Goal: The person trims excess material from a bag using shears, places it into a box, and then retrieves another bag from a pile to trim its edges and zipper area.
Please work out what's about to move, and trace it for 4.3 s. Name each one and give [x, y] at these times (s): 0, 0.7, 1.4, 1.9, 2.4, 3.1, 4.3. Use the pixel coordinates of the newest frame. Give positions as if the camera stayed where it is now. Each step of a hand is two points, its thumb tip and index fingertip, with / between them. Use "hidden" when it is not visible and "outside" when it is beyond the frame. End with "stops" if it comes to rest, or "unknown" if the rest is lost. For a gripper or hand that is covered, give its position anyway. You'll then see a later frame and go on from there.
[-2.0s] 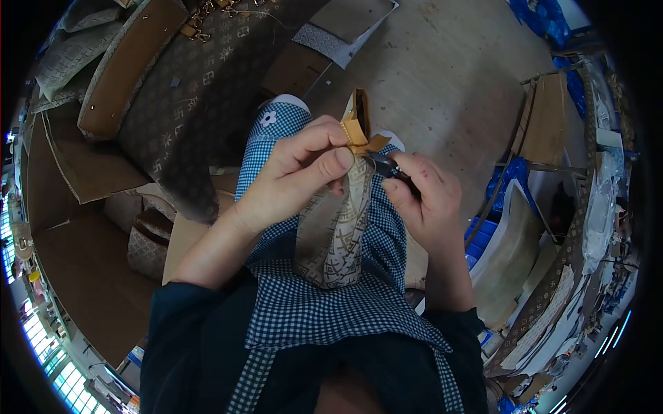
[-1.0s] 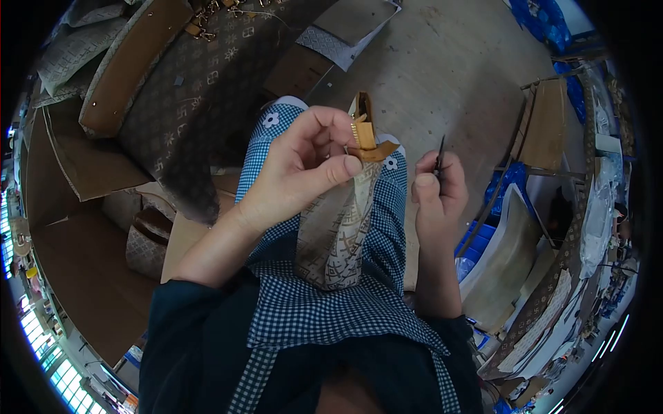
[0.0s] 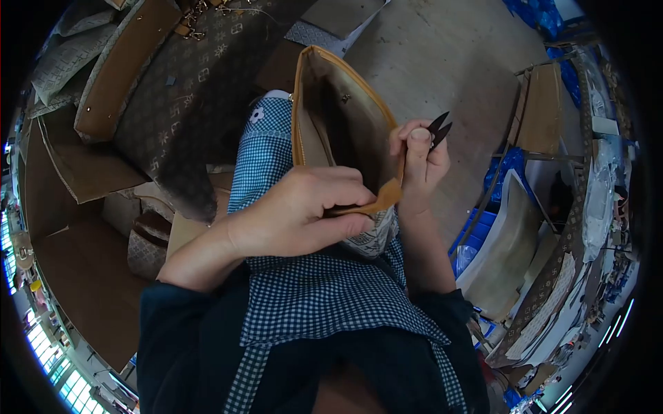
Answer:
beige patterned zipper bag with tan trim: [347, 155] [381, 156] [382, 161] [376, 157] [378, 156] [372, 157] [358, 143]
small black thread shears: [434, 135] [441, 207] [424, 203] [420, 199] [425, 206] [431, 215] [437, 223]
left hand: [367, 231]/[368, 213] [411, 200]/[409, 193] [414, 197]/[415, 192] [411, 194]/[412, 189] [417, 200]/[417, 192] [414, 207]/[419, 195] [425, 205]/[427, 196]
right hand: [415, 128]/[402, 131] [440, 211]/[427, 211] [419, 214]/[417, 212] [413, 209]/[414, 210] [420, 217]/[418, 215] [429, 227]/[421, 233] [435, 234]/[428, 239]

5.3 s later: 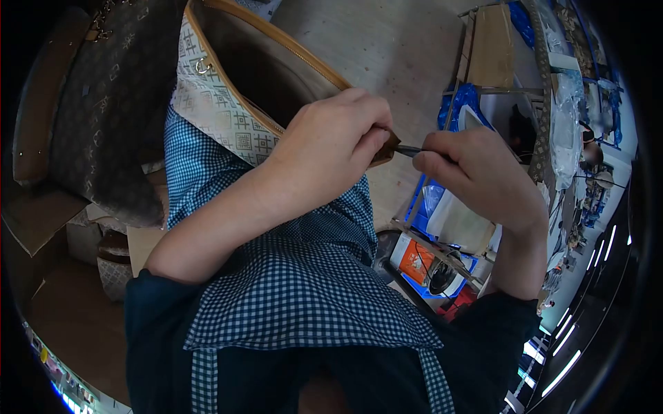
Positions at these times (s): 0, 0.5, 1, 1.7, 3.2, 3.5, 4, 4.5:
beige patterned zipper bag with tan trim: [264, 93] [270, 86] [272, 88] [266, 88] [268, 101] [268, 100] [265, 110] [261, 110]
small black thread shears: [413, 152] [417, 149] [407, 144] [421, 136] [378, 118] [374, 121] [391, 131] [370, 173]
left hand: [377, 134]/[379, 129] [381, 135]/[379, 128] [379, 134]/[379, 128] [365, 136]/[375, 108] [333, 176]/[338, 166] [336, 179]/[333, 175] [331, 178]/[327, 175] [335, 178]/[328, 176]
right hand: [425, 161]/[434, 166] [423, 153]/[442, 165] [419, 142]/[441, 156] [426, 139]/[450, 152] [360, 128]/[351, 128] [357, 130]/[348, 129] [387, 150]/[385, 136] [382, 184]/[407, 179]

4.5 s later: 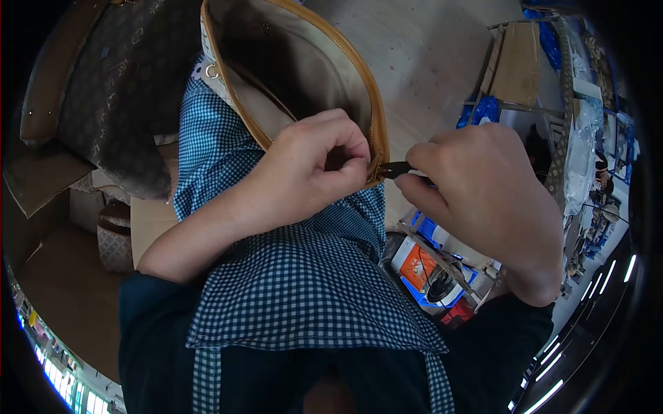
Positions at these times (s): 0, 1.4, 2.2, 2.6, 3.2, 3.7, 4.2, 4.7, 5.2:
beige patterned zipper bag with tan trim: [292, 88] [299, 80] [304, 79] [306, 79] [307, 78] [302, 77] [267, 95] [274, 101] [277, 77]
small black thread shears: [398, 169] [432, 124] [411, 160] [399, 158] [421, 107] [406, 102] [417, 101] [399, 105] [387, 66]
left hand: [361, 169]/[354, 166] [354, 131]/[352, 129] [353, 130]/[348, 130] [355, 128]/[348, 126] [360, 132]/[351, 127] [331, 158]/[337, 148] [337, 215]/[360, 186] [328, 218]/[342, 186] [312, 249]/[299, 232]
right hand: [409, 182]/[434, 180] [434, 135]/[439, 136] [420, 173]/[436, 170] [409, 165]/[436, 170] [422, 122]/[445, 130] [389, 113]/[385, 117] [391, 102]/[382, 89] [374, 112]/[365, 104] [384, 79]/[387, 48]

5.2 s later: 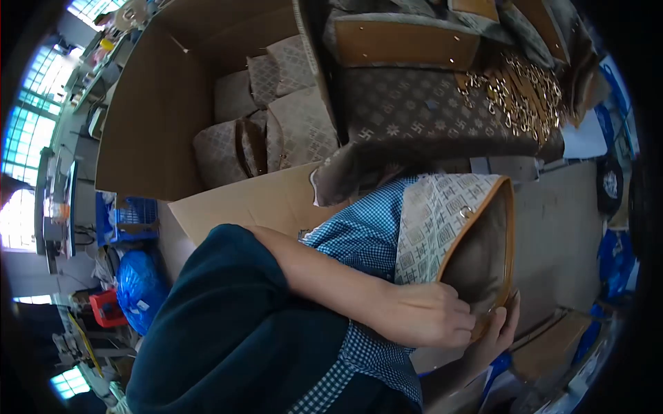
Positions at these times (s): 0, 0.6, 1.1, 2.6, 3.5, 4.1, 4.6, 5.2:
beige patterned zipper bag with tan trim: [458, 243] [396, 223] [247, 140] [236, 86] stops
small black thread shears: [512, 302] [463, 286] [513, 258] [483, 253] [481, 286] [519, 336] [521, 341] [508, 315]
beige patterned zipper bag with tan trim: hidden outside outside outside outside [475, 238] [476, 283] [452, 282]
left hand: [444, 345]/[450, 334] [365, 290]/[387, 271] [170, 150]/[175, 142] outside unknown
right hand: [508, 307]/[517, 294] [458, 288]/[451, 284] [494, 244]/[483, 243] [475, 249]/[465, 250] [476, 278]/[465, 277] [526, 332]/[521, 311] [516, 326]/[515, 319] [495, 310]/[496, 300]

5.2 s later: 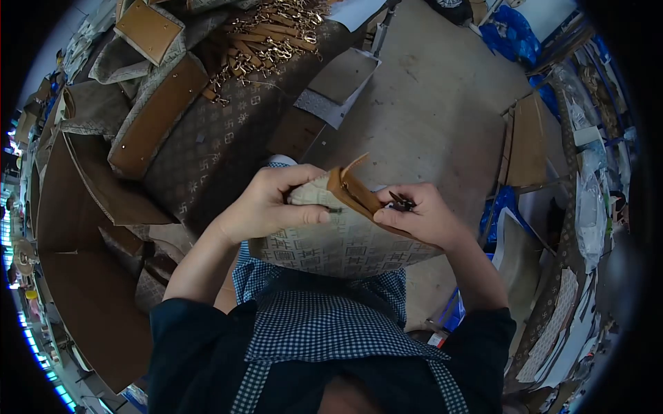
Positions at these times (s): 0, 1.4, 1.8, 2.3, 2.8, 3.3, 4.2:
small black thread shears: [400, 203] [435, 203] [418, 202] [427, 195] [405, 223] [399, 217] [409, 220]
beige patterned zipper bag with tan trim: [337, 228] [367, 223] [356, 228] [352, 222] [359, 230] stops
left hand: [330, 220]/[336, 186] [361, 232]/[363, 177] [363, 251]/[371, 230] [363, 235]/[369, 230] [373, 224]/[377, 224] [378, 225]/[382, 226] [375, 226]/[382, 221]
right hand: [377, 215]/[375, 204] [409, 209]/[417, 201] [393, 214]/[397, 205] [412, 199]/[414, 189] [403, 235]/[404, 210] [401, 228]/[401, 203] [405, 233]/[406, 210]

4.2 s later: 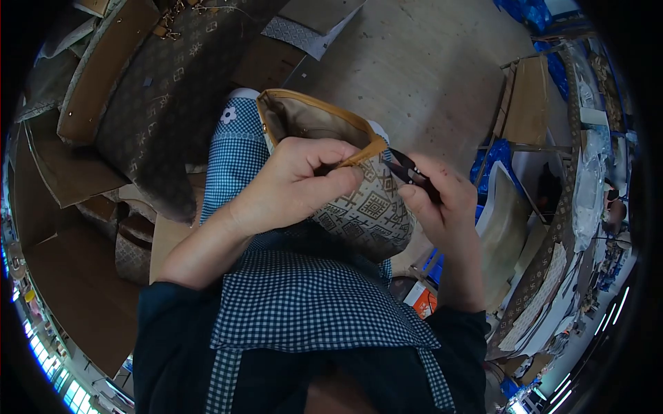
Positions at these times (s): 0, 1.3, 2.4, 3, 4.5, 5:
small black thread shears: [406, 171] [396, 185] [408, 197] [413, 204] [432, 207] [457, 227]
beige patterned zipper bag with tan trim: [342, 178] [334, 168] [328, 168] [325, 169] [338, 162] [351, 172]
left hand: [360, 178]/[369, 170] [369, 186]/[376, 175] [380, 199]/[382, 182] [382, 209]/[383, 194] [402, 213]/[421, 201] [423, 207]/[420, 204]
right hand: [399, 188]/[403, 157] [394, 202]/[390, 198] [407, 216]/[403, 206] [413, 220]/[410, 215] [430, 215]/[415, 206] [460, 242]/[451, 235]

